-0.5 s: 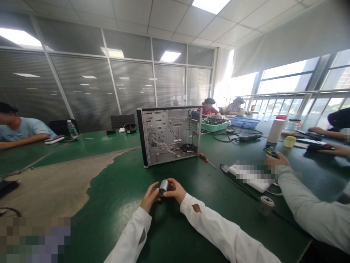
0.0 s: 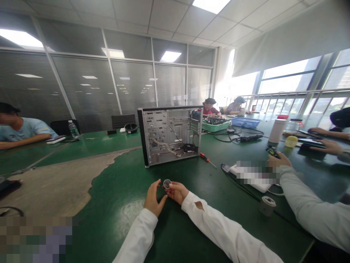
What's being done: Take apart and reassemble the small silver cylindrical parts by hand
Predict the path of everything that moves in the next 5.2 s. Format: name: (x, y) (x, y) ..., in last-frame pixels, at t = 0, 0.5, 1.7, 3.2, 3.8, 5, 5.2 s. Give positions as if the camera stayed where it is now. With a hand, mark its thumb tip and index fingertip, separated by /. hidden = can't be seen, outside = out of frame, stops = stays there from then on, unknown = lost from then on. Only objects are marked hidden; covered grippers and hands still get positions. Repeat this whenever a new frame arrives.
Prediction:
silver metal cylinder: (167, 186) (164, 188) (155, 186) (165, 185) (164, 187) (164, 189) (161, 190)
left hand: (165, 196)/(161, 181) (164, 194)/(163, 184) (159, 188)/(150, 178) (163, 189)/(161, 191) (160, 188)/(162, 193) (163, 190)/(163, 188) (166, 194)/(162, 189)
right hand: (169, 186)/(166, 183) (169, 185)/(163, 191) (168, 184)/(165, 187) (171, 181)/(169, 178) (164, 197)/(167, 180) (164, 199)/(166, 181) (167, 200)/(162, 183)

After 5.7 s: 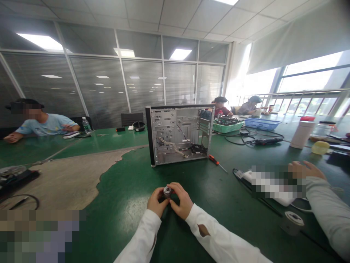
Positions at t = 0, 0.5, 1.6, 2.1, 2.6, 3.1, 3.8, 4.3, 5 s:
right hand: (174, 203)/(167, 187) (174, 198)/(168, 188) (179, 230)/(170, 234) unknown

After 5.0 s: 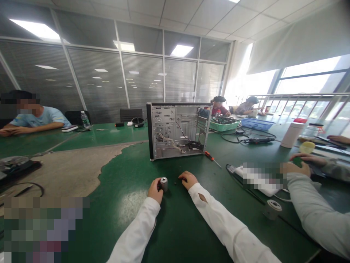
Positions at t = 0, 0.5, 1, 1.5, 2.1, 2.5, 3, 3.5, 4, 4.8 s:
silver metal cylinder: (164, 184) (164, 184) (167, 188) (202, 212) (292, 223) (269, 204) (266, 206) stops
right hand: (184, 181)/(179, 179) (185, 180)/(179, 176) (170, 196)/(167, 182) (204, 219)/(202, 207) (285, 223)/(292, 212) (268, 208)/(270, 196) (191, 201)/(182, 186) (191, 197)/(184, 199) (268, 191)/(266, 187) (271, 197)/(272, 194)

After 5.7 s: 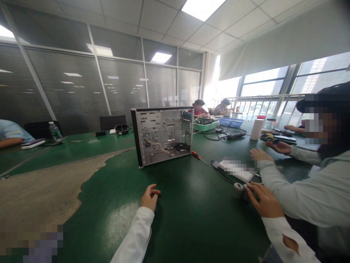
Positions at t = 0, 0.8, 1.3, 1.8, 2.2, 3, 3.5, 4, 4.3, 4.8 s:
silver metal cylinder: (238, 191) (238, 191) (238, 190) (171, 185) (154, 186) (155, 181) (157, 182) stops
left hand: (155, 195)/(156, 186) (155, 196)/(156, 186) (155, 196)/(156, 186) (152, 198)/(154, 186) (149, 198)/(151, 187) (154, 189)/(152, 178) (155, 190)/(155, 179) (156, 189)/(157, 181) (157, 190)/(159, 182) (157, 192)/(156, 179)
right hand: (248, 191)/(248, 185) (237, 190)/(233, 178) (237, 188)/(230, 178) (173, 189)/(168, 170) (155, 193)/(153, 174) (160, 193)/(157, 178) (158, 195)/(157, 178) (161, 186)/(159, 177) (162, 188)/(159, 179) (159, 193)/(161, 177)

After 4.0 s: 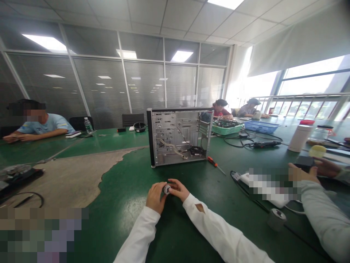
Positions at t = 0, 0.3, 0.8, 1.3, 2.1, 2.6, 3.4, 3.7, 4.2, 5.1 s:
silver metal cylinder: (166, 190) (168, 190) (167, 188) (168, 187) (164, 192) (165, 191) (165, 195) (162, 193) (161, 190) (159, 187)
left hand: (165, 193)/(167, 185) (166, 194)/(169, 186) (166, 196)/(165, 183) (168, 199)/(165, 182) (165, 190)/(161, 185) (163, 191)/(160, 184) (168, 192)/(162, 189) (164, 190)/(162, 188) (160, 188)/(162, 187) (161, 187)/(156, 184)
right hand: (170, 191)/(169, 181) (171, 193)/(169, 182) (168, 197)/(171, 180) (170, 198)/(170, 180) (168, 204)/(165, 185) (168, 203)/(167, 182) (168, 205)/(165, 183) (166, 204)/(166, 182) (166, 200)/(169, 194) (168, 193)/(168, 189)

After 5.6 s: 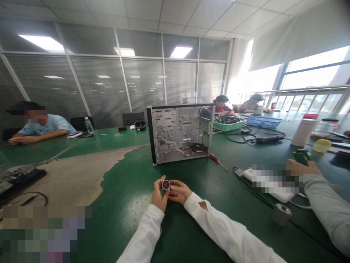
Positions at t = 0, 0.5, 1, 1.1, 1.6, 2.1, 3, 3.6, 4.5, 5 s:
left hand: (171, 188)/(164, 182) (172, 191)/(168, 184) (173, 193)/(168, 182) (173, 193)/(168, 181) (172, 191)/(167, 181) (164, 185)/(163, 182) (167, 191)/(163, 180) (170, 193)/(167, 184) (171, 194)/(171, 187) (169, 192)/(166, 184)
right hand: (172, 188)/(171, 182) (173, 189)/(171, 182) (174, 187)/(171, 182) (175, 183)/(171, 182) (177, 179)/(172, 183) (170, 191)/(171, 184) (171, 199)/(167, 183) (173, 191)/(169, 184) (173, 189)/(170, 188) (178, 185)/(176, 184)

